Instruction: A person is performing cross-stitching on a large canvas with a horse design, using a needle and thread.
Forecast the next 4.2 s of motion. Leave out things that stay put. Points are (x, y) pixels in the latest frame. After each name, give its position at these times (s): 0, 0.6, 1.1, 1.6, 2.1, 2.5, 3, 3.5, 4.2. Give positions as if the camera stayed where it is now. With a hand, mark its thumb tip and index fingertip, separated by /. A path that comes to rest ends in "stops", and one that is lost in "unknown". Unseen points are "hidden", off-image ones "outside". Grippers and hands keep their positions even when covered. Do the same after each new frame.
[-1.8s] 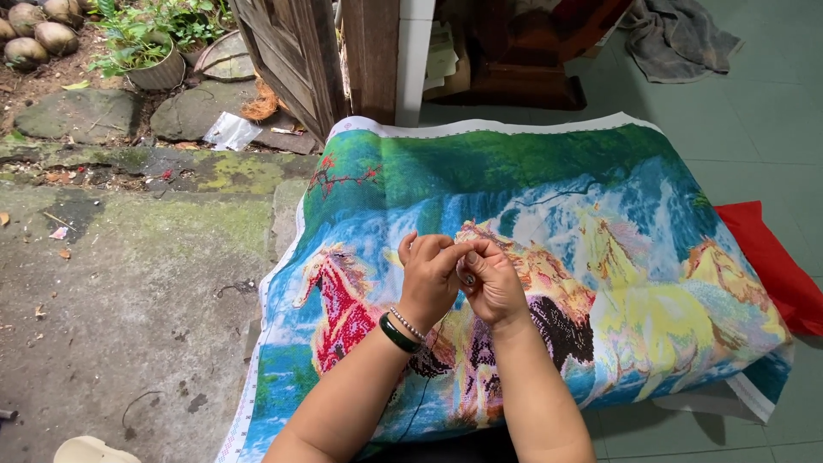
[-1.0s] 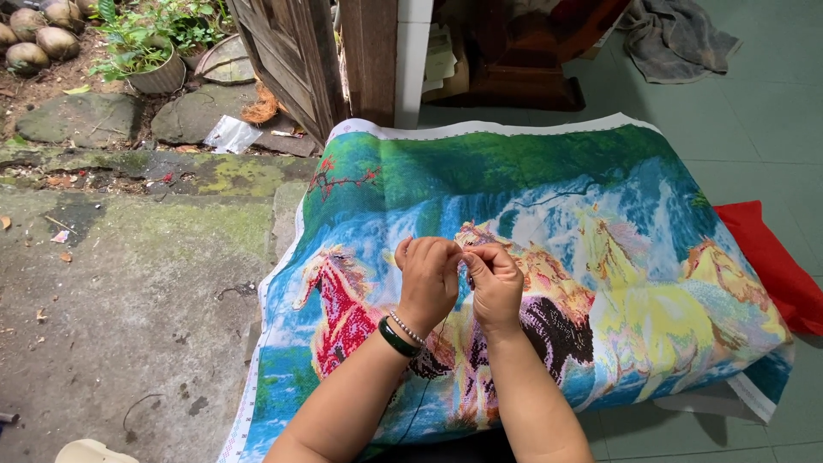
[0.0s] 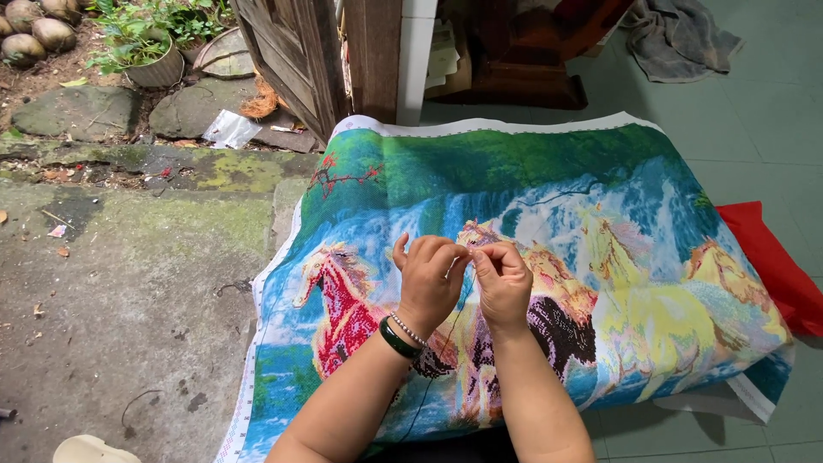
needle with black thread: (465, 264) (467, 264) (482, 268) (480, 273) (486, 269) stops
left hand: (467, 254)/(464, 254) (468, 255)/(467, 258) (478, 264)/(481, 262) (483, 271)/(483, 270) (484, 270)/(485, 272) (482, 269)/(485, 273) (476, 270)/(484, 275) (472, 272)/(484, 271) (470, 270)/(481, 268)
right hand: (475, 249)/(475, 252) (473, 255)/(475, 255) (496, 254)/(493, 258) (492, 262)/(492, 266) (495, 262)/(494, 266) (498, 263)/(497, 267) (498, 263)/(496, 265) (498, 264)/(495, 266) (492, 264)/(490, 265)

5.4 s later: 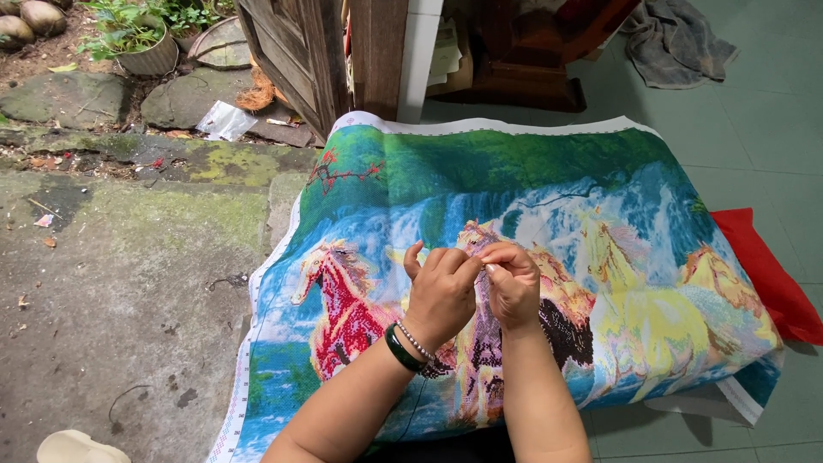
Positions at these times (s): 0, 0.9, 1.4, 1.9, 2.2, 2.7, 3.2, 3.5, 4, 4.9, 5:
needle with black thread: (481, 261) (478, 257) (497, 259) (493, 265) (470, 261) (480, 261) (498, 262) (451, 280) (438, 276) (467, 297) (466, 304)
left hand: (465, 270)/(478, 268) (459, 271)/(470, 270) (452, 271)/(461, 273) (447, 262)/(460, 265) (454, 259)/(462, 263) (491, 282)/(484, 236) (469, 276)/(472, 289) (379, 319)/(383, 334) (210, 321)/(204, 298) (393, 320)/(401, 313) (374, 328)/(385, 316)
right hand: (487, 265)/(486, 264) (488, 255)/(484, 249) (552, 240)/(549, 243) (566, 243)/(577, 237) (472, 261)/(465, 252) (487, 253)/(483, 248) (550, 239)/(553, 229) (543, 232)/(543, 222) (528, 234)/(525, 227) (562, 232)/(564, 226) (565, 234)/(567, 228)

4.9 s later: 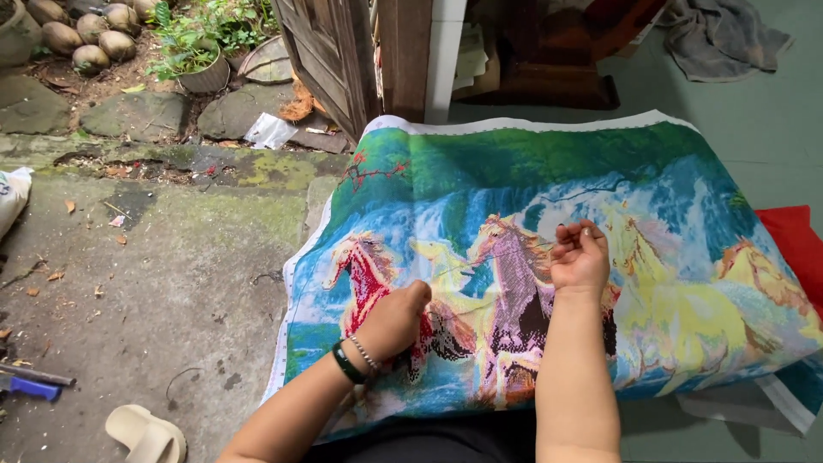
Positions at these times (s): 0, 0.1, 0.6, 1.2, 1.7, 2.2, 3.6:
needle with black thread: (489, 289) (487, 296) (492, 295) (465, 279) (472, 277) (494, 299) (464, 265)
left hand: (416, 308)/(424, 302) (399, 315)/(409, 304) (435, 314)/(433, 314) (359, 324)/(360, 324) (248, 285)/(241, 255) (388, 397)/(370, 376) (446, 217)/(456, 205)
right hand: (586, 228)/(588, 222) (590, 230)/(592, 224) (583, 229)/(583, 223) (585, 237)/(588, 227) (603, 248)/(612, 234) (616, 244)/(615, 232) (471, 242)/(467, 243)

